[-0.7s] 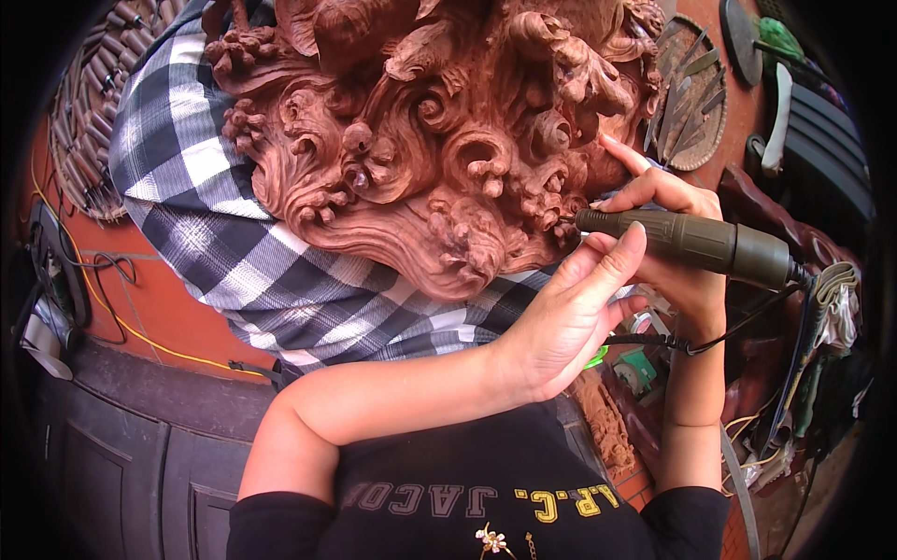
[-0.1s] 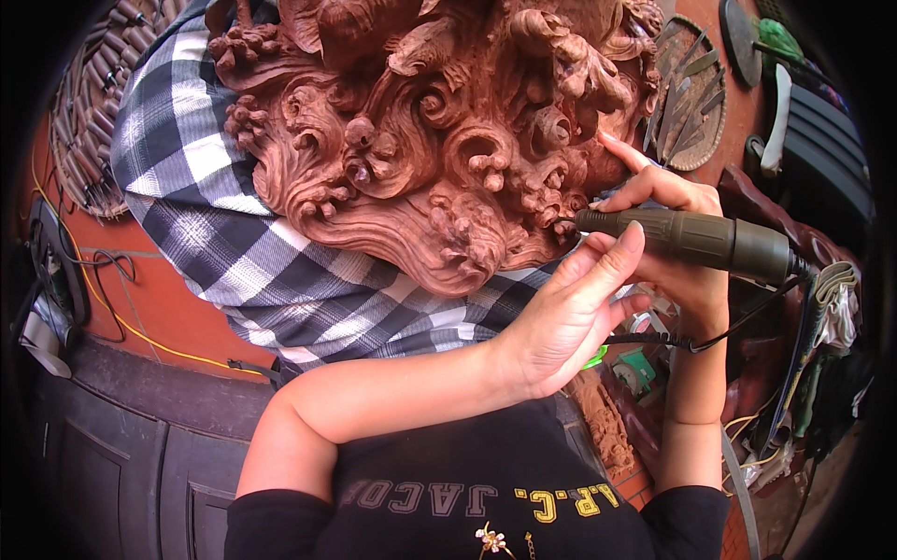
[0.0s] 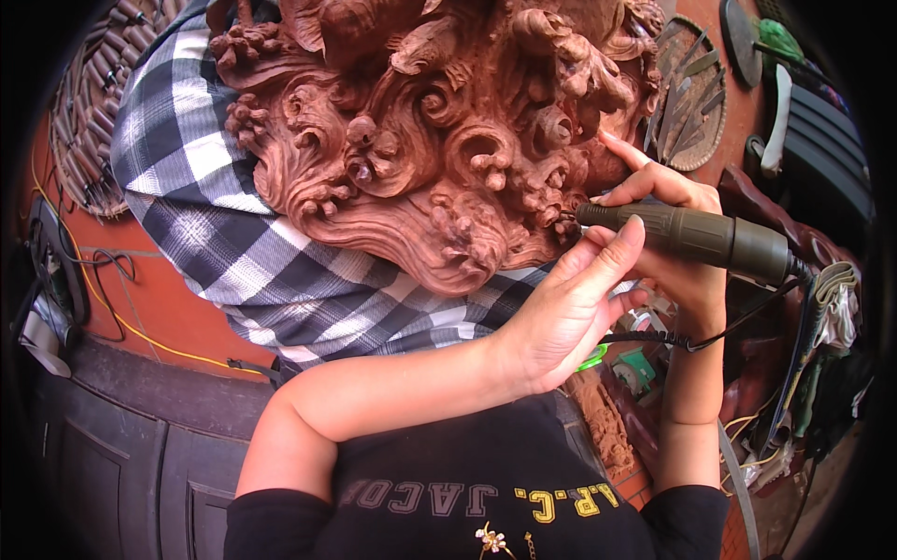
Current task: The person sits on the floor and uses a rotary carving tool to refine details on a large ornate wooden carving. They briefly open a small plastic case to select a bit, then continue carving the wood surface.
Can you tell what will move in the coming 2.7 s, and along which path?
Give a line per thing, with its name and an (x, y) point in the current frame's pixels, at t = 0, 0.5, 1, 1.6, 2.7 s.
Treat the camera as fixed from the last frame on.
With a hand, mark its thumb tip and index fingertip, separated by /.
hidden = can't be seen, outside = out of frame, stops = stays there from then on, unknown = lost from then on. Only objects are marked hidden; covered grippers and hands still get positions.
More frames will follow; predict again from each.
left hand: (621, 221)/(643, 224) (616, 224)/(645, 226) (608, 228)/(640, 225) (621, 236)/(643, 239) (634, 224)/(657, 240)
right hand: (596, 232)/(614, 206) (601, 237)/(617, 210) (602, 233)/(612, 210) (601, 245)/(618, 218) (624, 241)/(643, 214)

